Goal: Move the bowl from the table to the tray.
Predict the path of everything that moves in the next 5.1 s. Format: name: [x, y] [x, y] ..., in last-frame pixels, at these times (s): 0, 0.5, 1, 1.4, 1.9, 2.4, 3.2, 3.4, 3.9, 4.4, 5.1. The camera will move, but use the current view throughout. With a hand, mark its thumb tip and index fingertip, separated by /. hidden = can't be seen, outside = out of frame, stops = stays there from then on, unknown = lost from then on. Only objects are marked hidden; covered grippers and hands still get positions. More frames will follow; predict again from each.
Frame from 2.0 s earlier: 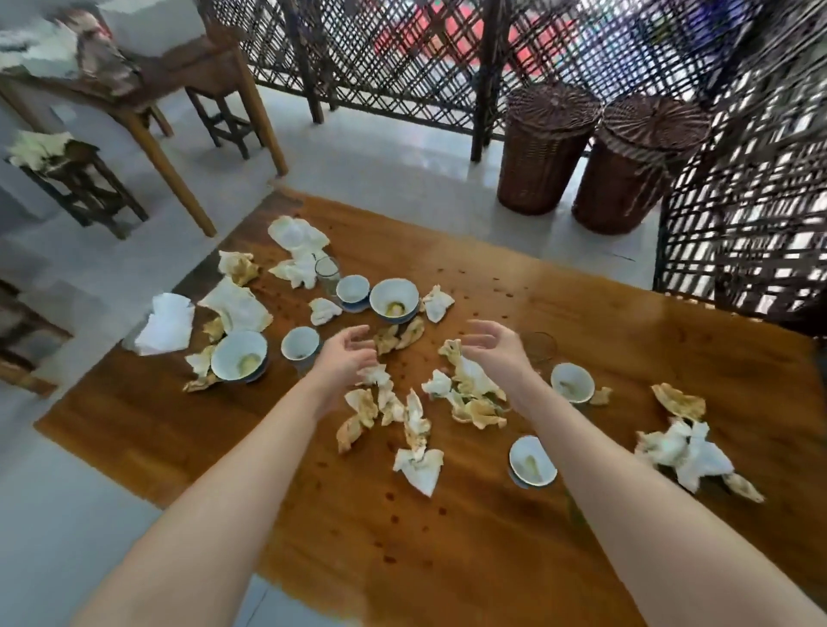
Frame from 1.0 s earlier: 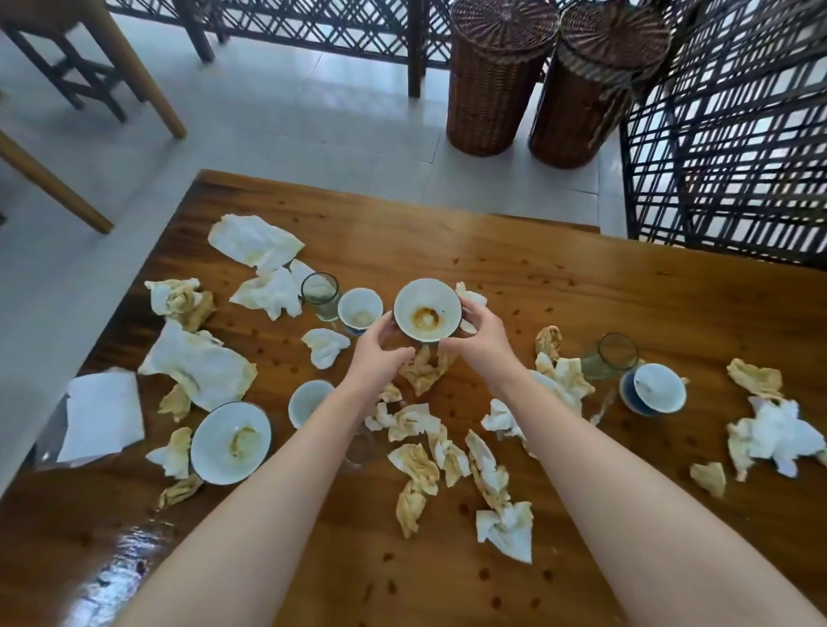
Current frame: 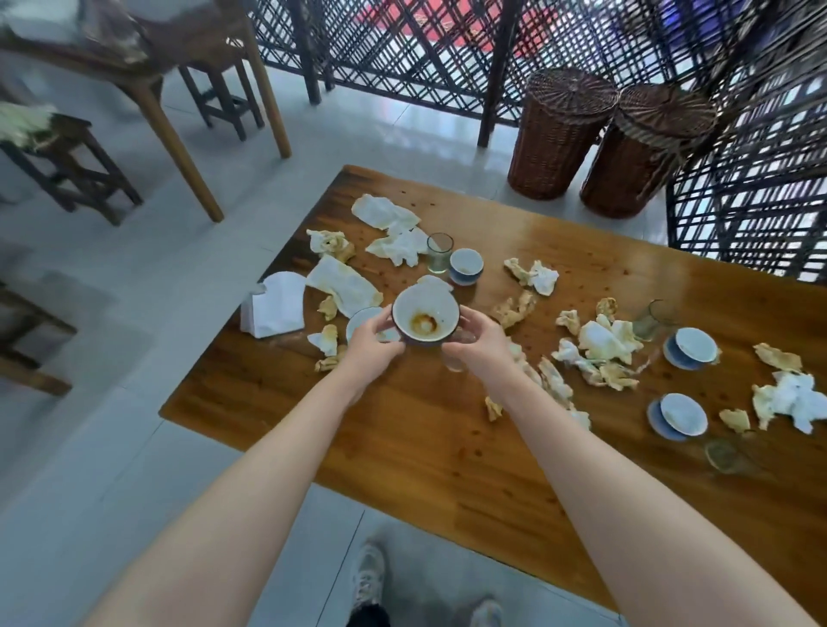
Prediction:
white and blue bowl with brown sauce ring: [425, 313] [375, 323] [373, 325] [373, 327] [395, 318] [575, 356] outside outside outside outside outside
white and blue bowl with yellowish stain: [363, 323] [363, 323] [370, 346] [368, 349] [388, 343] [558, 386] outside outside outside outside hidden
left hand: [406, 338]/[400, 302] [363, 337]/[353, 310] [360, 344]/[348, 312] [365, 350]/[354, 313] [381, 344]/[378, 300] [554, 389]/[555, 326] outside outside outside outside outside
right hand: [440, 345]/[452, 302] [381, 350]/[403, 320] [378, 352]/[403, 320] [370, 357]/[398, 323] [381, 355]/[417, 318] [558, 399]/[605, 360] outside outside outside outside outside

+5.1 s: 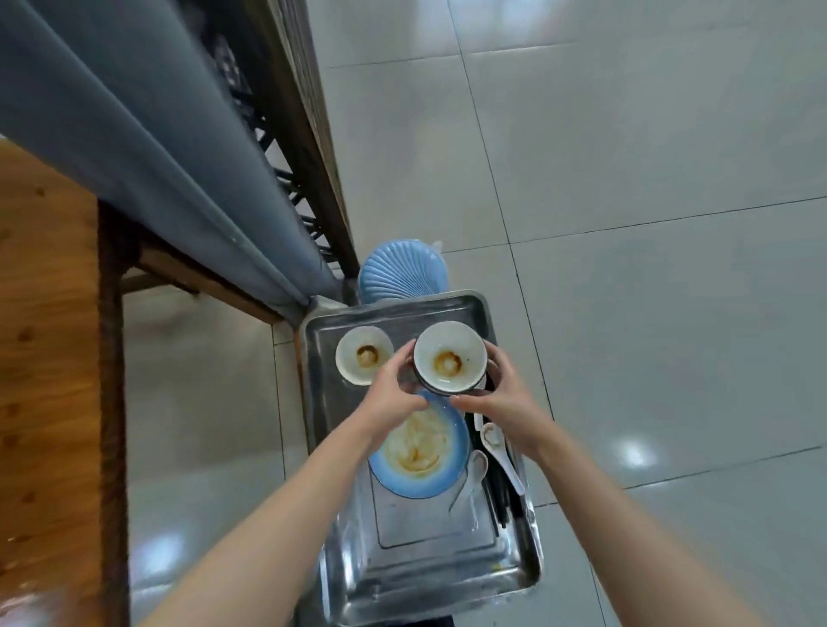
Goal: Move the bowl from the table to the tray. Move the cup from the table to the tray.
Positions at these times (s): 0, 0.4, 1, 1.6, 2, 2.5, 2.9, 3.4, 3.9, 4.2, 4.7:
left hand: [423, 409]/[419, 342] [435, 392]/[419, 346] [432, 401]/[403, 356] [370, 421]/[356, 368] [140, 569]/[129, 474] outside unknown
right hand: [451, 409]/[469, 346] [447, 390]/[457, 336] [445, 389]/[461, 341] [455, 417]/[455, 358] [293, 533]/[282, 460] outside outside outside outside outside outside

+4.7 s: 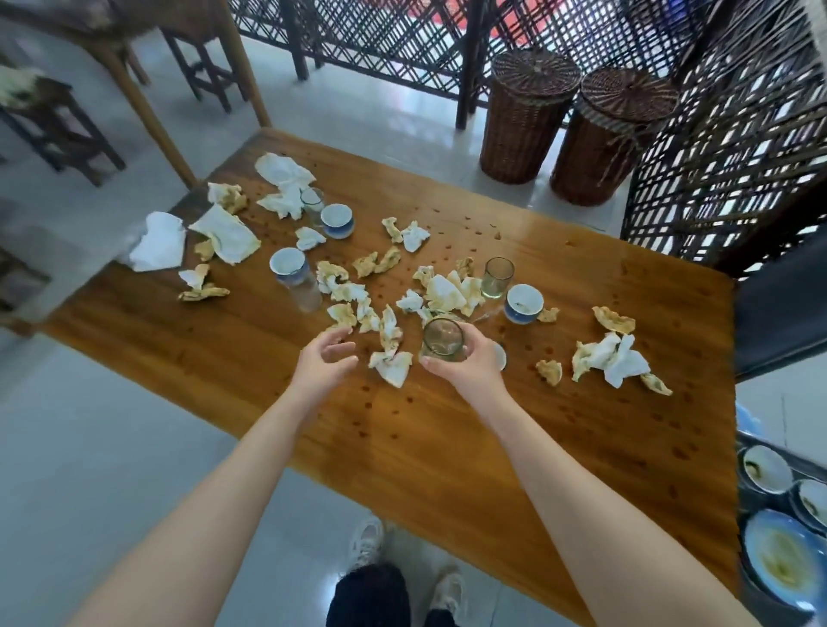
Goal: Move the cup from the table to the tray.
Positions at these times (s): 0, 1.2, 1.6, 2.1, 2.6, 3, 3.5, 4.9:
green-tinted glass cup: [442, 340] [403, 305] [428, 331] [423, 317] [418, 314] [477, 337] [704, 528] outside
clear glass cup: [304, 291] [323, 291] [337, 313] [326, 315] [329, 296] [403, 301] [601, 448] outside
left hand: [356, 353]/[350, 325] [329, 280]/[318, 267] [334, 288]/[348, 294] [318, 321]/[341, 314] [326, 318]/[337, 282] [406, 326]/[409, 283] [609, 489]/[616, 429] outside
right hand: [417, 360]/[440, 327] [376, 309]/[402, 291] [401, 331]/[431, 315] [397, 316]/[426, 302] [392, 316]/[418, 299] [449, 338]/[482, 321] [663, 520]/[712, 505] outside

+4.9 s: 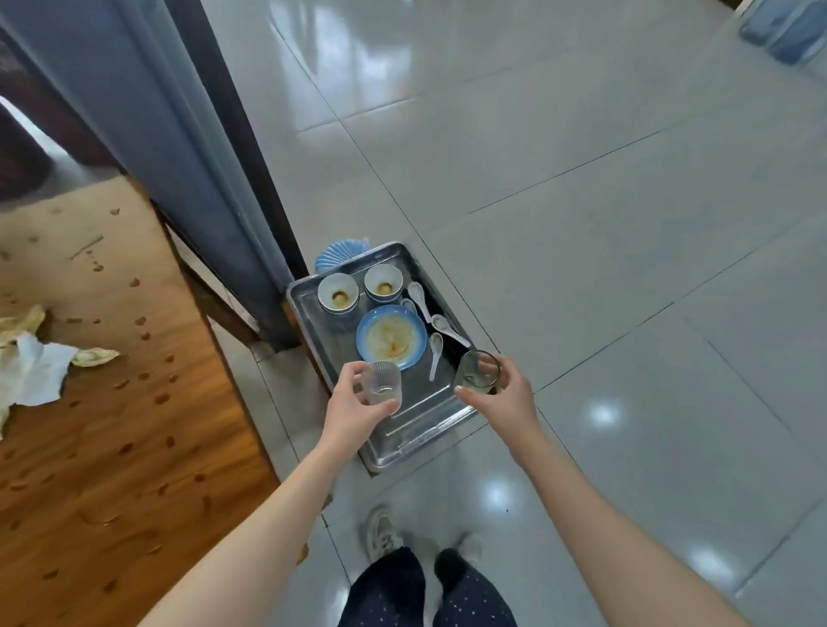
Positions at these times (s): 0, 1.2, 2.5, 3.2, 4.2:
green-tinted glass cup: [477, 372] [450, 361] stops
clear glass cup: [381, 384] [429, 376] [433, 374] [426, 372] hidden
left hand: [401, 401]/[377, 370] [443, 385]/[423, 368] [446, 385]/[423, 372] [432, 395]/[407, 374] [244, 440]/[203, 414]
right hand: [454, 392]/[474, 361] [448, 379]/[443, 354] [449, 374]/[448, 351] [460, 369]/[458, 341] [353, 342]/[331, 319]

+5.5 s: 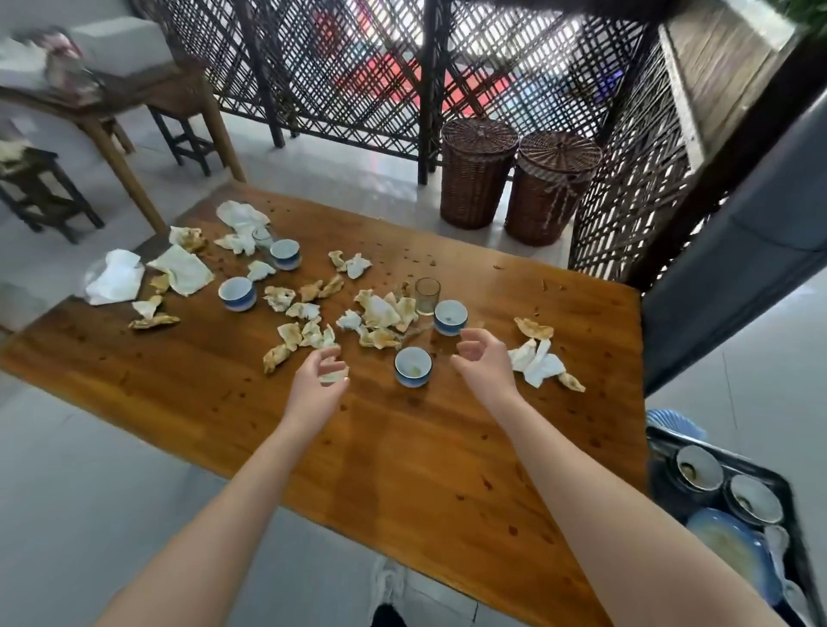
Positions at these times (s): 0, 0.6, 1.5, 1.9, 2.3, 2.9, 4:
green-tinted glass cup: [426, 296] [424, 284] [329, 245] [277, 228] [281, 230] [300, 231] [536, 465]
green-tinted glass cup: [264, 240] [264, 240] [264, 240] [264, 240] [266, 238] [262, 218] [474, 393]
left hand: [347, 374]/[340, 347] [349, 292]/[346, 274] [284, 271]/[281, 252] [241, 251]/[239, 237] [267, 248]/[263, 231] [274, 231]/[265, 211] [481, 423]/[487, 381]
right hand: [450, 355]/[458, 330] [422, 294]/[439, 278] [321, 261]/[341, 241] [274, 247]/[293, 228] [279, 249]/[302, 233] [299, 252]/[320, 236] [508, 456]/[566, 444]

